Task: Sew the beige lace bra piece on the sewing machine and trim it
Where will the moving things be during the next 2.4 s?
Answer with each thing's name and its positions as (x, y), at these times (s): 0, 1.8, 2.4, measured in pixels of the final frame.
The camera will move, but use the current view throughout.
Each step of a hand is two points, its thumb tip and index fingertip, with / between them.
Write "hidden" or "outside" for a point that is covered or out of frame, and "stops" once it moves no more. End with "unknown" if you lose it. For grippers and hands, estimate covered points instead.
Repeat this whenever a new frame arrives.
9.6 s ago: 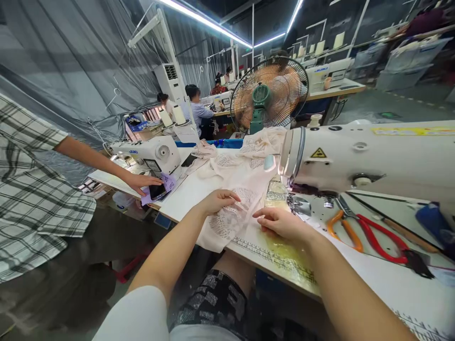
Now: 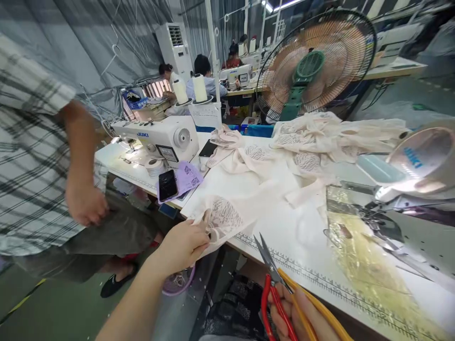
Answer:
beige lace bra piece: (222, 218) (272, 182) (270, 189)
scissors with red and orange handles: (281, 289) (332, 253) (310, 273)
left hand: (207, 242)/(204, 250) (254, 263)/(262, 259) (251, 280)/(262, 273)
right hand: (290, 283)/(273, 312) (318, 263)/(346, 277) (296, 277)/(323, 280)

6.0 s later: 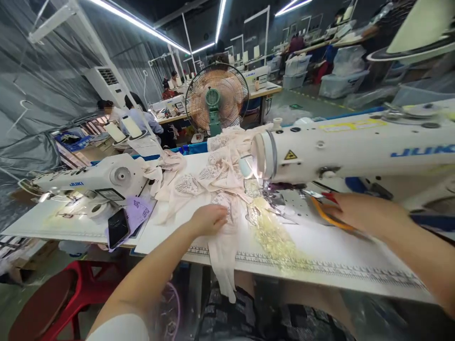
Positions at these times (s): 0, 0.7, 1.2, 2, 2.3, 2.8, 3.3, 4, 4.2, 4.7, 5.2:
beige lace bra piece: (225, 204) (221, 187) stops
left hand: (225, 221)/(229, 214) (262, 198)/(260, 195) (207, 237)/(203, 243) (265, 202)/(264, 205) (263, 196)/(262, 199) (263, 196)/(262, 200) (263, 199)/(262, 200) (260, 203)/(260, 210) (264, 202)/(265, 208) (260, 211)/(262, 215) (242, 212)/(248, 207)

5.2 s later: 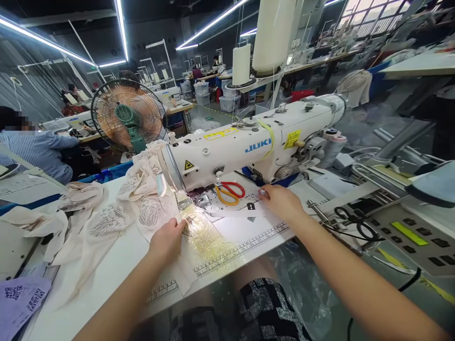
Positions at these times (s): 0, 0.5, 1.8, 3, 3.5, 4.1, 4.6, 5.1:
razor blade with wrapper: (251, 206) (250, 205) (242, 218) (243, 238) stops
left hand: (177, 232)/(183, 223) (177, 234)/(183, 224) (240, 222)/(236, 225) (247, 242)/(237, 241) (245, 241)/(234, 241) (240, 244)/(235, 244) (240, 240)/(235, 242) (242, 244)/(237, 243)
right hand: (261, 195)/(260, 192) (249, 207)/(250, 204) (251, 205)/(250, 206) (247, 225)/(246, 230) (248, 230)/(248, 236) (248, 239)/(258, 249) (243, 237)/(254, 249) (242, 234)/(245, 241)

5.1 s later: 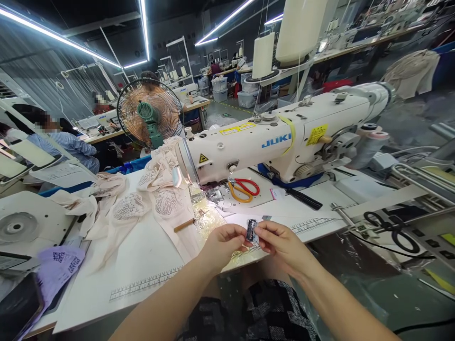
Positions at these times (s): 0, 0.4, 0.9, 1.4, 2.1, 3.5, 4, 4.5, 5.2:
razor blade with wrapper: (252, 231) (250, 233) (247, 234) (249, 232) (245, 234) (246, 241) (247, 242) (242, 244) (241, 243)
left hand: (253, 238)/(247, 237) (248, 245)/(248, 242) (246, 246)/(243, 245) (249, 243)/(240, 239) (239, 244)/(242, 236) (238, 251)/(243, 239) (236, 244)/(239, 245) (241, 241)/(234, 246) (238, 239)/(233, 240)
right hand: (253, 228)/(256, 237) (252, 231)/(255, 237) (250, 233)/(253, 244) (252, 232)/(252, 239) (248, 235)/(249, 246) (247, 243)/(246, 247) (249, 243)/(249, 252) (245, 242)/(254, 258) (241, 242)/(243, 247)

